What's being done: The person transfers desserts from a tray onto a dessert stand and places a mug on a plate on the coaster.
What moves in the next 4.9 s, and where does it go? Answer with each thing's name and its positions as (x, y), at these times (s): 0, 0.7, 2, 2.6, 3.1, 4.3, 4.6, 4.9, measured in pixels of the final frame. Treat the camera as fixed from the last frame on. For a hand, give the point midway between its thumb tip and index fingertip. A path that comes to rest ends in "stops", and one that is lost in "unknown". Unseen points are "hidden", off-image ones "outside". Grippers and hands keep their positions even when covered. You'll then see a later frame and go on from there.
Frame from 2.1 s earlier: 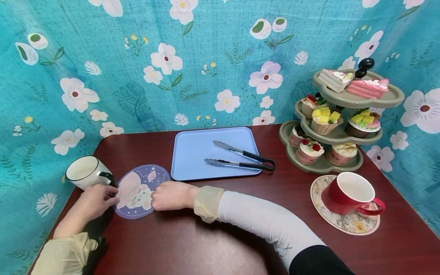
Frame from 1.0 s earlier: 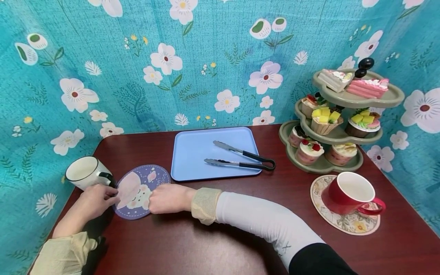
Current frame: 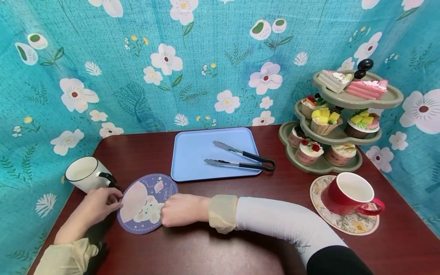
round purple bunny coaster: (147, 203) (215, 220) (276, 210) (280, 210) (281, 211) stops
left hand: (126, 203) (162, 186) (176, 172) stops
right hand: (174, 220) (253, 218) (309, 213) (312, 216) (313, 217) (318, 216) stops

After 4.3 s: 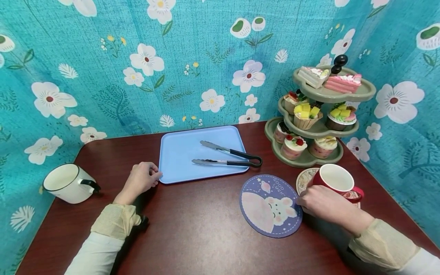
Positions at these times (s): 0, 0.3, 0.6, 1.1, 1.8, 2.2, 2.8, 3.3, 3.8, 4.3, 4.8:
left hand: (163, 174) (163, 175) (163, 174) (162, 174) (149, 171) (103, 166) (52, 182) (73, 181) (73, 179) (77, 178) (80, 177)
right hand: (303, 209) (304, 209) (304, 208) (305, 208) (297, 205) (280, 202) (251, 187) (242, 179) stops

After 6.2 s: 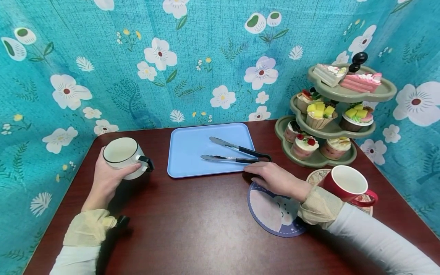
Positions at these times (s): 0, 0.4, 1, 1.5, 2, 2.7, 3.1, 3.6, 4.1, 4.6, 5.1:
white mug with black rim and handle: (126, 157) (139, 156) (170, 154) (191, 153) (202, 153) (210, 153) (214, 154) (215, 156) (219, 158) (225, 159) (237, 160)
left hand: (131, 152) (146, 150) (177, 151) (199, 151) (208, 151) (216, 151) (220, 152) (219, 154) (219, 158) (206, 164) (189, 173)
right hand: (251, 175) (247, 171) (239, 166) (234, 165) (227, 165) (231, 165) (235, 163) (239, 163) (245, 163) (254, 164) (266, 165)

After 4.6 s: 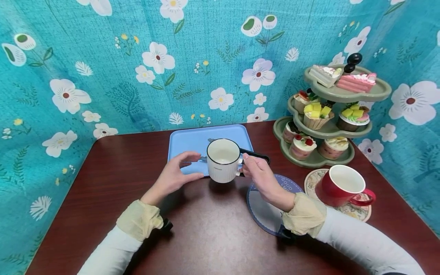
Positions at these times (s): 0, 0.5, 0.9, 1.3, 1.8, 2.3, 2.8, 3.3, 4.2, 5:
white mug with black rim and handle: (223, 160) (235, 161) (243, 162) (251, 161) (263, 164) (273, 169) (282, 174) (286, 179) (284, 187) (282, 190)
left hand: (204, 165) (187, 174) (187, 178) (187, 178) unknown
right hand: (252, 164) (264, 165) (273, 166) (283, 166) (295, 169) (300, 174) (312, 180) (311, 181) (313, 193) (312, 196)

